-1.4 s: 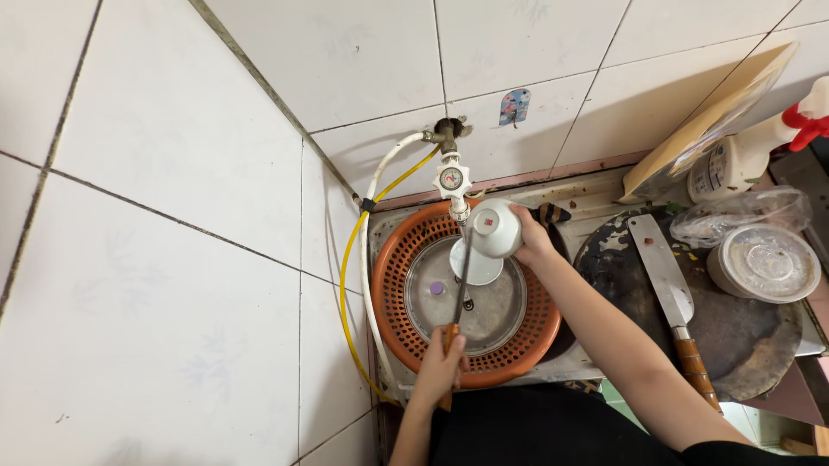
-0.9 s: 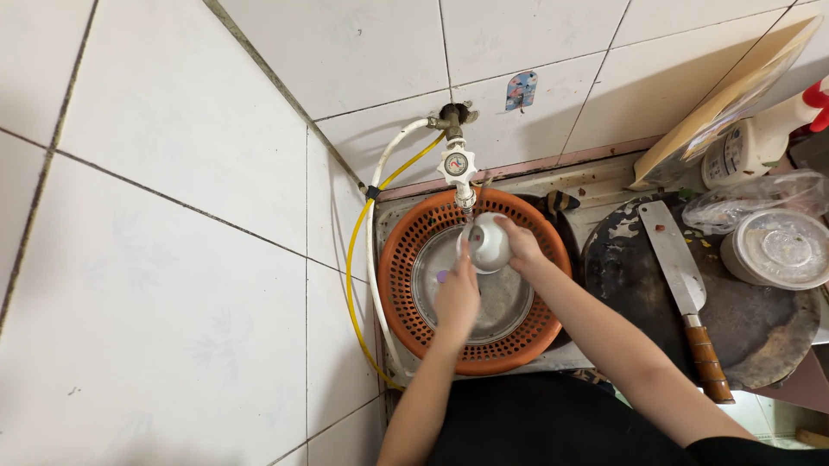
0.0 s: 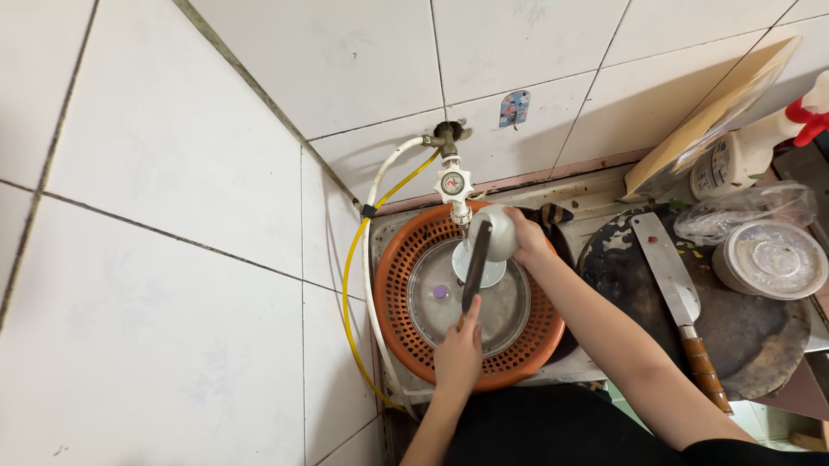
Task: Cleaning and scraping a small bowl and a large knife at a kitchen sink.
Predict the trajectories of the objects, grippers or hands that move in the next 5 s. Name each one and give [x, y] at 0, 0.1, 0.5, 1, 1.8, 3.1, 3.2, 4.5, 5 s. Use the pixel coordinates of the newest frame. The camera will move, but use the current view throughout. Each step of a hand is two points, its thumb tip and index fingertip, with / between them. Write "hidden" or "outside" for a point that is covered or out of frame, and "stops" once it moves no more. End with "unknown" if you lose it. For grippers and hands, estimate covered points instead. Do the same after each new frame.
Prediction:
small white ceramic bowl: [495, 233] [490, 234] [485, 236] [499, 236] [484, 232] [485, 247] stops
dark-bladed knife with orange wooden handle: [470, 295] [464, 275] [459, 261] [478, 265] [466, 277] [463, 265] [477, 274] [468, 282] [467, 266]
left hand: [482, 324]/[478, 293] [478, 294]/[472, 264] [473, 276]/[466, 244] [485, 310]/[486, 261] [473, 308]/[465, 259] [458, 266]/[475, 287] [470, 280]/[488, 306] [460, 276]/[478, 302] [455, 263]/[471, 289]
right hand: [507, 207]/[497, 212] [499, 211]/[493, 216] [489, 212]/[485, 220] [502, 212]/[497, 217] [485, 211]/[481, 216] [495, 221]/[484, 224] [497, 219]/[487, 222] [493, 220]/[484, 223] [501, 220]/[489, 223]

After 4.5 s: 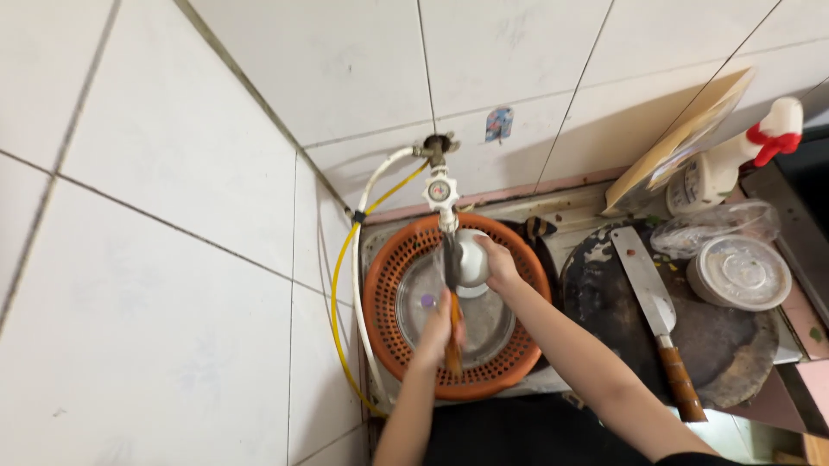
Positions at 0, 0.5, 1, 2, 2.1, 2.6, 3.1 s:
small white ceramic bowl: [469, 258] [474, 259] [487, 252] [479, 253] [469, 255] [479, 243] [499, 241]
dark-bladed knife with orange wooden handle: [453, 295] [453, 280] [461, 291] [459, 280] [449, 261] [461, 277] [442, 319]
left hand: [445, 289]/[463, 315] [441, 277]/[456, 302] [452, 286]/[465, 312] [460, 315]/[446, 282] [459, 292]/[439, 258] [464, 321]/[449, 281] [450, 351]/[443, 324]
right hand: [478, 236]/[469, 239] [485, 236]/[475, 239] [497, 229]/[485, 230] [480, 229]/[472, 233] [475, 230]/[469, 234] [483, 217]/[475, 222] [523, 218]/[507, 218]

